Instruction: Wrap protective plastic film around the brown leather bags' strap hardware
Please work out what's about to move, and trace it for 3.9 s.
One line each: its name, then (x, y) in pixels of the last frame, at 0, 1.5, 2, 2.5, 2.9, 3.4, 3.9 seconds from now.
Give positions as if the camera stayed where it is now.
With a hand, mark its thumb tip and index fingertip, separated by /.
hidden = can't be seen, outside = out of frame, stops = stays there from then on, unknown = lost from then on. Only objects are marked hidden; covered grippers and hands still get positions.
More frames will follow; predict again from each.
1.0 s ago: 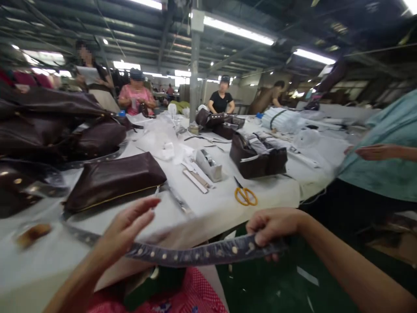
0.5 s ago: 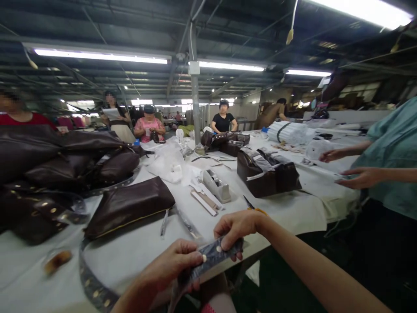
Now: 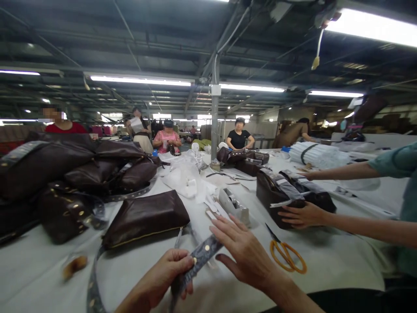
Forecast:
studded bag strap in plastic film: (199, 258) (169, 245) (163, 241) (167, 236) (172, 232) (169, 246) (166, 262)
left hand: (198, 258)/(190, 272) (171, 255)/(174, 242) (164, 246)/(172, 239) (170, 238)/(170, 232) (179, 239)/(178, 227) unknown
right hand: (217, 250)/(210, 231) (172, 235)/(174, 238) (180, 245)/(169, 239) (181, 231)/(179, 231) (182, 229)/(180, 230) unknown

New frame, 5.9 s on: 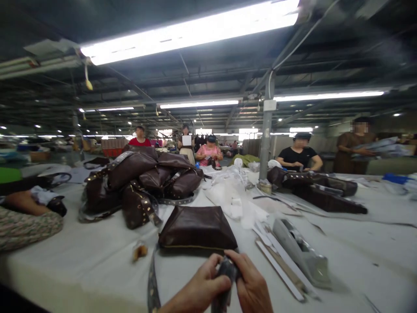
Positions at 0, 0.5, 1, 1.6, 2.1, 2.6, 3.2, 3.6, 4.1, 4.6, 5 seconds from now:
studded bag strap in plastic film: (225, 274) (229, 282) (235, 294) (230, 292) (224, 287) (219, 282) (218, 284) (218, 284) (207, 307) (221, 291) (223, 277)
left hand: (234, 288)/(229, 274) (230, 293)/(228, 284) (240, 303)/(240, 288) (229, 295)/(227, 300) unknown
right hand: (241, 278)/(225, 257) (231, 283)/(229, 267) (239, 284)/(230, 277) (231, 287)/(224, 271) unknown

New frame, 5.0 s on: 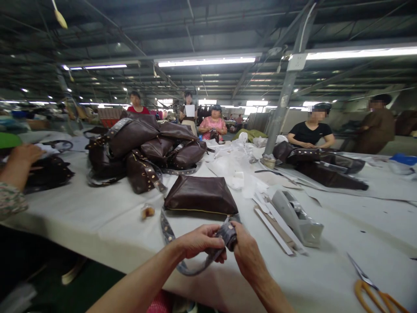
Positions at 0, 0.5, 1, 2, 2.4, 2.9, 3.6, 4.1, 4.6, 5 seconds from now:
brown leather bag: (201, 196) (201, 196) (201, 196) (201, 196) (201, 196) (201, 196) (198, 189) (205, 190) stops
studded bag strap in plastic film: (225, 235) (165, 233) (217, 230) (210, 215) (197, 219) (202, 214) (205, 207) (207, 205) (205, 211) (208, 209)
right hand: (235, 236)/(228, 223) (216, 228)/(216, 211) unknown

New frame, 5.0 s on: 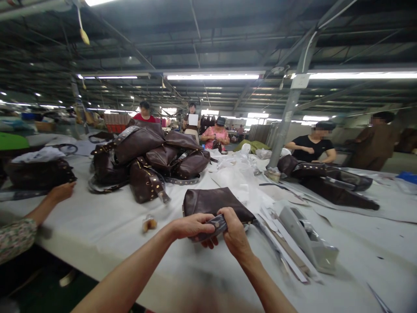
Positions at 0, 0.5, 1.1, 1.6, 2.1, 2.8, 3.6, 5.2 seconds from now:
brown leather bag: (215, 203) (216, 209) (219, 214) (219, 214) (219, 214) (219, 214) (219, 207) (211, 231)
studded bag strap in plastic film: (216, 226) (217, 235) (223, 257) (228, 257) (225, 254) (222, 244) (209, 233) (202, 232)
left hand: (218, 234)/(217, 231) (221, 241)/(218, 242) (226, 260)/(221, 270) (229, 259)/(222, 270) (227, 255)/(222, 265) (223, 245)/(220, 255) (222, 231)/(213, 236) (211, 229)/(214, 227)
right hand: (224, 226)/(216, 219) (225, 232)/(220, 223) (247, 255)/(247, 228) (274, 254)/(274, 243) (269, 245)/(274, 246) unknown

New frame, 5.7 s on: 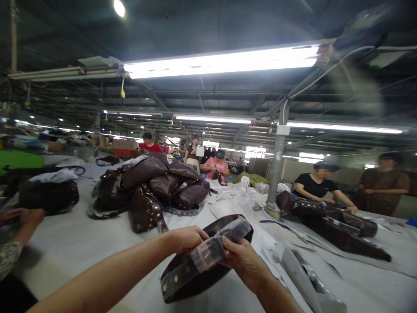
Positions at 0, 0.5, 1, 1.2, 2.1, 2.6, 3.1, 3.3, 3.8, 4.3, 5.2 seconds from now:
brown leather bag: (206, 261) (212, 263) (218, 267) (215, 265) (208, 253) (210, 248) (211, 243) (213, 245) (215, 247) stops
studded bag strap in plastic film: (199, 259) (205, 266) (209, 274) (208, 270) (206, 241) (215, 230) (222, 225) (225, 227) (225, 228) stops
left hand: (206, 253)/(211, 252) (220, 255)/(221, 255) (229, 258)/(230, 258) (229, 253)/(226, 253) (220, 230)/(219, 231) (230, 222)/(224, 224) (227, 217)/(225, 222) (229, 219)/(227, 223) (232, 220)/(228, 223) stops
right hand: (220, 236)/(222, 239) (230, 245)/(235, 249) (234, 252)/(237, 254) (232, 246)/(236, 248) (219, 223)/(223, 225) (231, 219)/(232, 223) (289, 301)/(287, 299) (288, 308)/(287, 299) (289, 304)/(289, 303) (290, 304)/(291, 306) (290, 300)/(292, 310)

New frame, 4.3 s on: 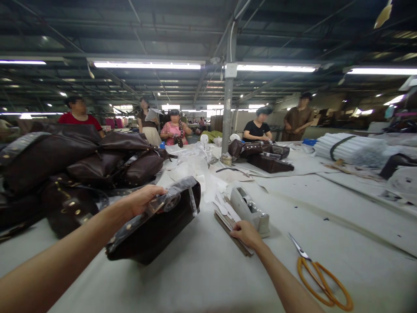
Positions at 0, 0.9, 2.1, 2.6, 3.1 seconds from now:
white paper strip: hidden hidden hidden (221, 228) (214, 235)
right hand: (233, 233)/(234, 234) (232, 231)/(234, 237) (231, 230)/(233, 235) (232, 236)/(233, 234) (227, 241)/(226, 245)

